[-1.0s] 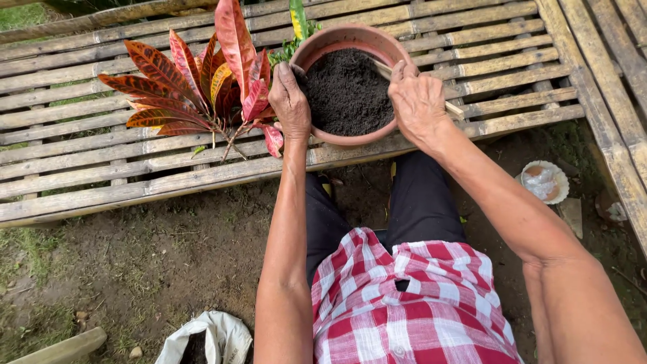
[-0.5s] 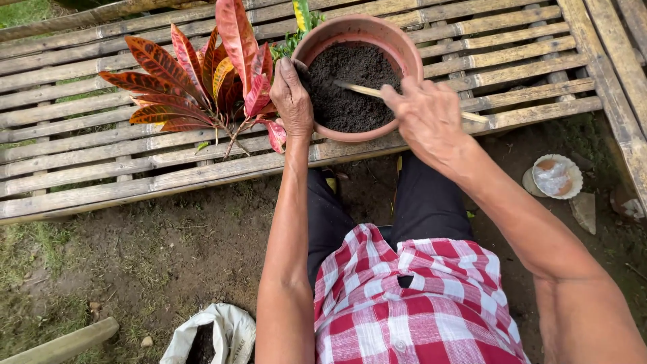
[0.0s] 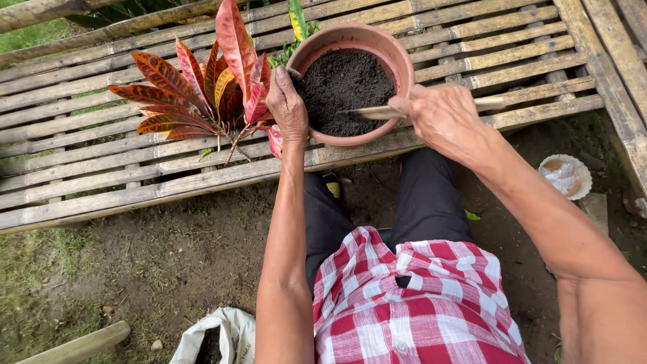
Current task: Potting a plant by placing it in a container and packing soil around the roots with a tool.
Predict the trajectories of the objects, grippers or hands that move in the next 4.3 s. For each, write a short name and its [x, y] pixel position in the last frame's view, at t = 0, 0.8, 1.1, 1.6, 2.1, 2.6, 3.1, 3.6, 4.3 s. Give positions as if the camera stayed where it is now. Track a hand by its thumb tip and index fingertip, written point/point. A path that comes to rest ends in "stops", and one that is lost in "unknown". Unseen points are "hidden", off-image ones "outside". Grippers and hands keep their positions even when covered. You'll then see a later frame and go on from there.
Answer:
wooden stick: [423, 107] [428, 97] [390, 108] [407, 115] [401, 117] [406, 116] [405, 118] [402, 122] [406, 109]
left hand: [279, 69]/[295, 76] [279, 70]/[295, 77] [281, 69]/[295, 74] [283, 72]/[297, 78] [301, 72]/[301, 77] [336, 91]/[323, 69] [338, 94]/[335, 71] [337, 81]/[335, 76] [350, 117]/[344, 116]
right hand: [413, 106]/[393, 103] [418, 90]/[404, 79] [391, 111]/[370, 101] [408, 120]/[386, 102] [403, 120]/[384, 100] [410, 121]/[393, 94] [410, 124]/[391, 96] [406, 128]/[389, 99] [406, 109]/[388, 91]

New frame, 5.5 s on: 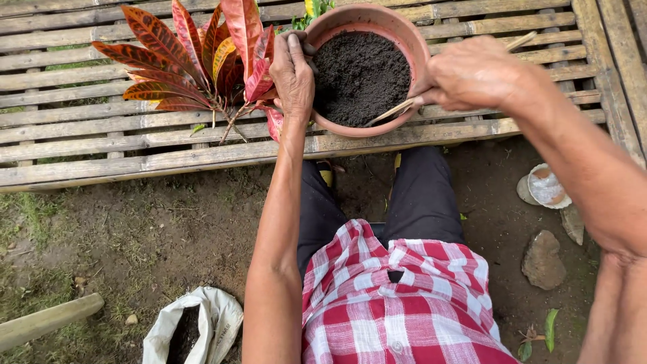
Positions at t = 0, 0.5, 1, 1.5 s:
wooden stick: [450, 80] [423, 105] [423, 117] [391, 116]
left hand: [295, 37]/[303, 35] [273, 38]/[298, 34] [274, 37]/[302, 37] [279, 37]/[303, 41]
right hand: [425, 108]/[421, 96] [393, 107]/[392, 101] [404, 115]/[394, 110] [384, 121]/[368, 100]

